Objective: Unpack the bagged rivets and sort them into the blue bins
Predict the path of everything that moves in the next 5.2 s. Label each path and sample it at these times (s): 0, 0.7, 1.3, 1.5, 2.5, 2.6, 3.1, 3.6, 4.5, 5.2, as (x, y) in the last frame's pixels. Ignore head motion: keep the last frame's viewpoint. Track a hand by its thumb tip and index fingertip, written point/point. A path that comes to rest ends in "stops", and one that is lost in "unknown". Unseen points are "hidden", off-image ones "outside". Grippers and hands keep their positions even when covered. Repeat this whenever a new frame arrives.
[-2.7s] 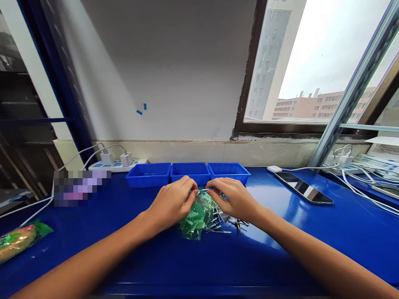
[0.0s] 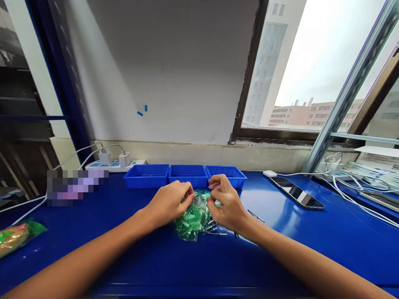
left hand: (192, 196)/(190, 199) (193, 197)/(192, 200) (195, 199)/(194, 202) (194, 201)/(194, 204) (196, 204)/(194, 207) (196, 203)/(194, 206) (197, 199)/(197, 198) (199, 204)/(200, 204) (197, 200)/(198, 198) (195, 197)/(195, 198)
right hand: (211, 198)/(213, 208) (204, 197)/(203, 195) (204, 198)/(212, 204) (206, 199)/(213, 206) (205, 201)/(207, 203) (205, 201)/(206, 203) (206, 197)/(207, 202) (207, 204)/(208, 209) (208, 200)/(209, 207) (205, 198)/(202, 199)

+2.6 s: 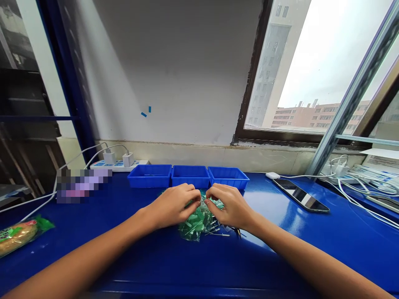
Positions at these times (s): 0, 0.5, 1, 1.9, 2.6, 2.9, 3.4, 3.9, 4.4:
left hand: (199, 203)/(197, 206) (200, 199)/(200, 198) (202, 204)/(203, 204) (200, 200)/(201, 198) (199, 197)/(198, 198) (198, 197)/(198, 198) (196, 193)/(196, 195) (197, 196)/(196, 198) (197, 197)/(196, 200)
right hand: (208, 201)/(209, 203) (209, 197)/(210, 202) (210, 204)/(211, 209) (211, 200)/(212, 207) (208, 199)/(205, 200) (208, 198)/(206, 199) (210, 193)/(208, 195) (210, 194)/(209, 199) (209, 195)/(210, 202)

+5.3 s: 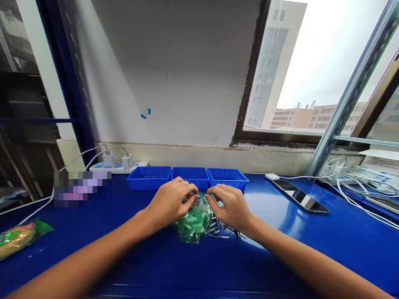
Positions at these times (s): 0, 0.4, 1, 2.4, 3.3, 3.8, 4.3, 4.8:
small clear rivet bag: (202, 199) (202, 198) (203, 198) (234, 178) hidden hidden hidden hidden
left hand: (195, 197)/(196, 197) (195, 198)/(196, 199) (196, 198)/(198, 198) (195, 207)/(192, 207) (196, 209)/(193, 210) stops
right hand: (208, 196)/(208, 200) (209, 196)/(208, 201) (209, 197)/(209, 203) (236, 178)/(235, 179) (240, 205)/(235, 209) (227, 218)/(225, 211) (241, 205)/(239, 209) (240, 231)/(231, 227)

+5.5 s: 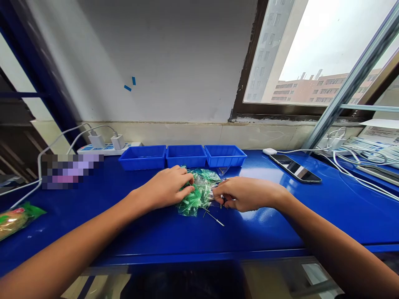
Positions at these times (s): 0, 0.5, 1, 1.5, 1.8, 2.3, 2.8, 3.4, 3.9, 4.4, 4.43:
small clear rivet bag: (215, 194) (213, 193) (206, 181) (203, 178) (203, 176) (203, 178) (202, 180) (204, 176) (200, 173) (217, 164) (214, 167)
left hand: (193, 188)/(191, 187) (195, 188)/(194, 187) (205, 190)/(201, 191) (199, 180)/(197, 180) (196, 177)/(194, 178) (197, 179)/(195, 182) (197, 183)/(196, 187) (199, 181)/(197, 186) (194, 172)/(193, 179) (196, 178)/(192, 181) (195, 178)/(192, 181)
right hand: (232, 202)/(225, 208) (225, 199)/(223, 205) (211, 179)/(210, 180) (210, 175)/(208, 178) (211, 173)/(210, 177) (208, 177)/(212, 186) (206, 180)/(212, 189) (206, 179)/(214, 190) (208, 170)/(207, 178) (218, 161)/(218, 163) (215, 165)/(215, 166)

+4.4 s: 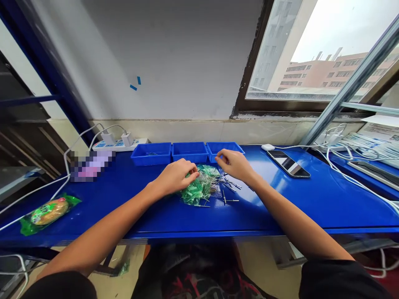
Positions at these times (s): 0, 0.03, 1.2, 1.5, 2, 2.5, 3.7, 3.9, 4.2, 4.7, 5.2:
pile of green plastic bags: (195, 188) (195, 188) (195, 188) (195, 188) (195, 188) (195, 188) (179, 176) (173, 175) (163, 174) (173, 182) (173, 182)
small green plastic bag: hidden hidden (204, 165) (204, 162) (153, 140) (149, 154) stops
small green plastic bag: hidden hidden hidden hidden hidden hidden (203, 169) (204, 168) (206, 164) (207, 159) (197, 162)
left hand: (198, 175)/(196, 177) (198, 175)/(195, 177) (198, 172)/(202, 171) (200, 170)/(201, 156) (152, 142)/(153, 141) (190, 167)/(192, 165) (193, 178)/(199, 170) (185, 174)/(193, 171) (189, 181)/(193, 182) (198, 175)/(199, 176) (192, 164)/(193, 163)
right hand: (218, 159)/(218, 160) (215, 162)/(215, 163) (205, 163)/(205, 170) (206, 165)/(206, 164) (222, 159)/(220, 158) (219, 172)/(222, 171) (209, 170)/(205, 170) (210, 168)/(206, 169) (215, 162)/(210, 163) (219, 159)/(215, 158) (202, 166)/(200, 173)

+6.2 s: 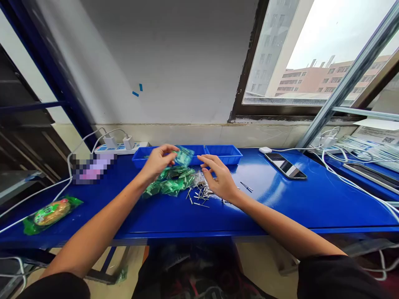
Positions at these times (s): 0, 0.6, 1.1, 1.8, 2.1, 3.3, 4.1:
small clear plastic bag: (198, 178) (196, 177) (195, 177) (192, 167) (199, 173) (197, 173) (196, 173)
left hand: (176, 154)/(177, 151) (165, 156)/(173, 158) (175, 176)/(177, 173) (188, 163)/(189, 161) (183, 163)/(187, 164) (195, 172)/(193, 174) (195, 172)/(193, 175)
right hand: (206, 170)/(196, 159) (200, 177)/(194, 174) (201, 176)/(196, 174) (198, 175)/(195, 169) (203, 168)/(202, 173) (201, 170)/(199, 173) (200, 169)/(197, 173)

